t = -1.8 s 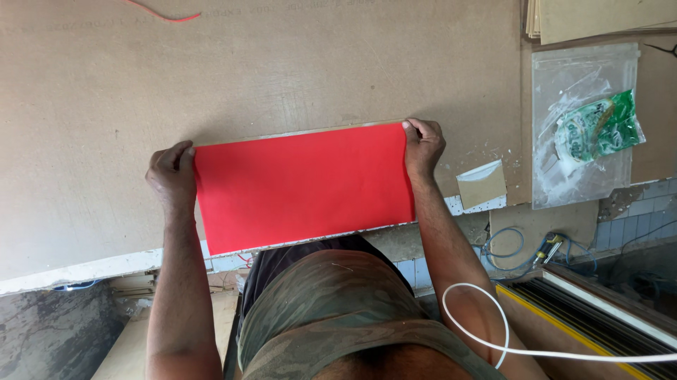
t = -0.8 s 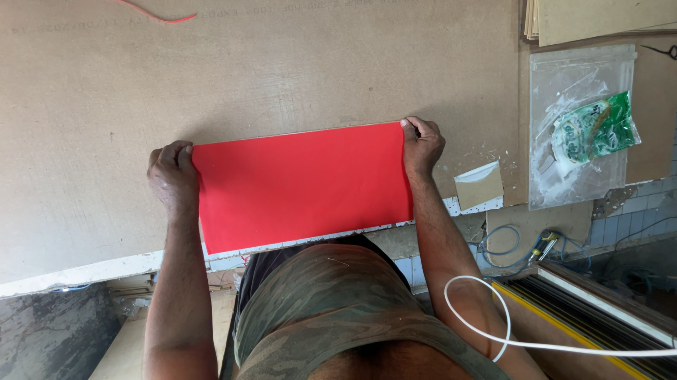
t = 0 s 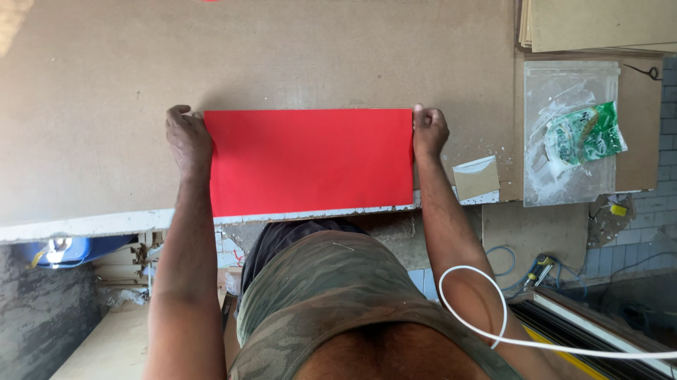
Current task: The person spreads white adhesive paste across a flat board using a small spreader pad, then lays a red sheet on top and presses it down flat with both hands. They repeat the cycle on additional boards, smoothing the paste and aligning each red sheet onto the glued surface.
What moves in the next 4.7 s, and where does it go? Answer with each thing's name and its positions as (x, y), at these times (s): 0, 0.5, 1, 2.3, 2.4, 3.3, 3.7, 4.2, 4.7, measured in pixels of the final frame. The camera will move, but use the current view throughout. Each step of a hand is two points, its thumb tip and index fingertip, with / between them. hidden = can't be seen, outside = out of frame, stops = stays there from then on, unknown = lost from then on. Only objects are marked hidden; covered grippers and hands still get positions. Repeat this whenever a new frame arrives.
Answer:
red sheet: (311, 160) (314, 161) (309, 160) (301, 149) (299, 149) (302, 149) stops
left hand: (199, 105)/(188, 101) (223, 207)/(209, 203) (208, 203)/(203, 196) (259, 177)/(235, 133) (239, 161)/(209, 122) (283, 166)/(248, 123) (265, 141)/(238, 96) (238, 133)/(210, 96) (238, 130)/(208, 96)
right hand: (414, 98)/(420, 107) (413, 188)/(413, 189) (411, 195)/(411, 191) (342, 165)/(357, 140) (342, 163)/(358, 139) (359, 145)/(400, 118) (361, 144)/(400, 120) (242, 161)/(262, 110) (290, 148)/(332, 107)

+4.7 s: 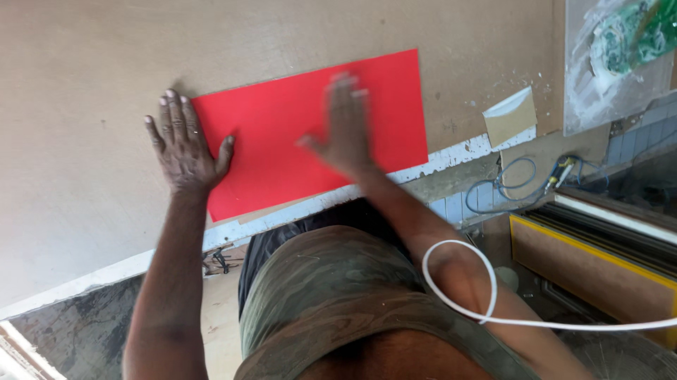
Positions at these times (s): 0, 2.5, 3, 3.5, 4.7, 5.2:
red sheet: (312, 133) (372, 172) (337, 176) outside hidden hidden
small tan spreader pad: (510, 116) (510, 116) (510, 116) (510, 116) (505, 124) (634, 188)
right hand: (296, 139)/(333, 78) (418, 205)/(411, 196) (438, 207)/(425, 195) (470, 207)/(463, 204) (508, 136)/(516, 145) (639, 218)/(627, 206)

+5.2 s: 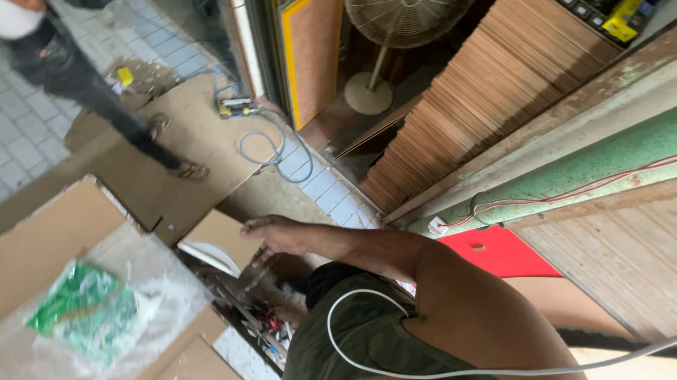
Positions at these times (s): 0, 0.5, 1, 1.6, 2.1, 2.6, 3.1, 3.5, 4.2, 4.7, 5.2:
small tan spreader pad: (220, 243) (217, 146) (147, 297) (175, 310) (174, 210) (181, 185) (125, 267) (195, 342) outside outside outside
right hand: (244, 233)/(239, 239) (234, 160)/(228, 151) (157, 276)/(140, 287) (174, 290)/(168, 295) (187, 209)/(184, 210) (194, 188)/(190, 183) (139, 268)/(132, 266) (207, 344)/(199, 344) outside outside outside

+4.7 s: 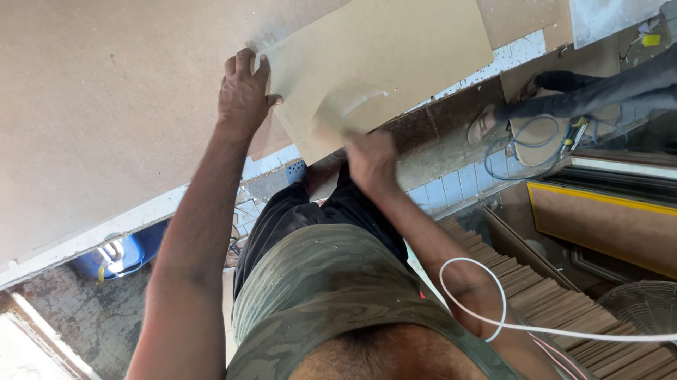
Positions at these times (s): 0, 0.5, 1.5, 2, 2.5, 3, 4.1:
small tan spreader pad: (333, 127) (366, 157) (398, 125) (371, 87) (434, 133) (482, 54) (318, 173)
tan rectangular board: (372, 65) (371, 68) (318, 56) (314, 54) (348, 63) (368, 76) (363, 82)
left hand: (281, 105)/(263, 57) (288, 135)/(269, 121) (291, 129)/(279, 82) (288, 123)/(281, 82) (323, 143)/(325, 116) (265, 126)/(256, 97) (277, 136)/(244, 71)
right hand: (353, 148)/(349, 140) (385, 164)/(378, 156) (401, 158)/(402, 146) (379, 118)/(376, 116) (443, 143)/(437, 137) (498, 69)/(487, 66) (341, 183)/(338, 177)

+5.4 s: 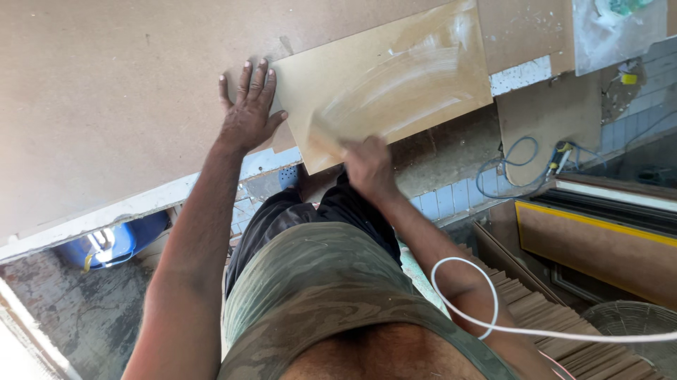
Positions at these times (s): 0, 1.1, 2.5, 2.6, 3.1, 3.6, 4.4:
small tan spreader pad: (326, 139) (418, 139) (348, 175) (410, 149) (474, 92) (498, 68) (475, 85)
tan rectangular board: (381, 84) (326, 60) (319, 45) (325, 45) (345, 90) (377, 73) (382, 76)
left hand: (287, 115)/(271, 70) (307, 144)/(294, 135) (303, 128)/(305, 98) (319, 140)/(327, 112) (314, 136)/(259, 102) (351, 144)/(299, 96) (353, 155)/(312, 106)
right hand: (348, 153)/(343, 142) (423, 156)/(419, 145) (374, 190)/(372, 183) (417, 168)/(417, 160) (488, 105)/(481, 95) (507, 81)/(497, 79) (482, 112)/(480, 112)

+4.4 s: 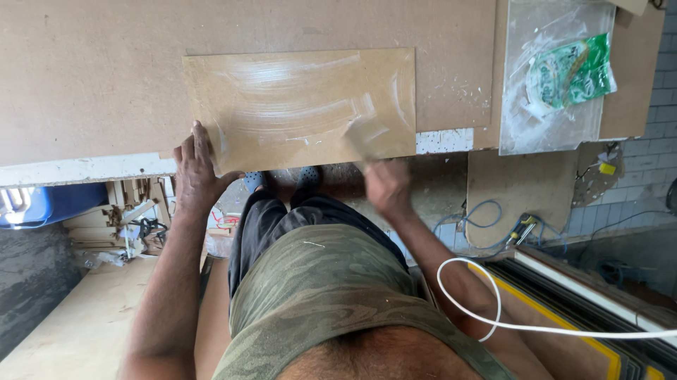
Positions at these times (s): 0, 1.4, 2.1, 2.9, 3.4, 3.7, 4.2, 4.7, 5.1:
small tan spreader pad: (367, 140) (326, 169) (408, 140) (422, 127) stops
tan rectangular board: (301, 110) (301, 110) (296, 111) (245, 90) stops
red sheet: hidden hidden hidden outside outside outside outside (4, 309) (169, 228)
left hand: (243, 179)/(194, 122) (242, 178)/(193, 122) (242, 179)/(190, 126) (38, 124)/(27, 124) outside outside outside outside (33, 250)/(27, 242)
right hand: (372, 169)/(370, 168) (359, 168)/(350, 166) (418, 151)/(417, 145) (424, 138)/(420, 142) unknown

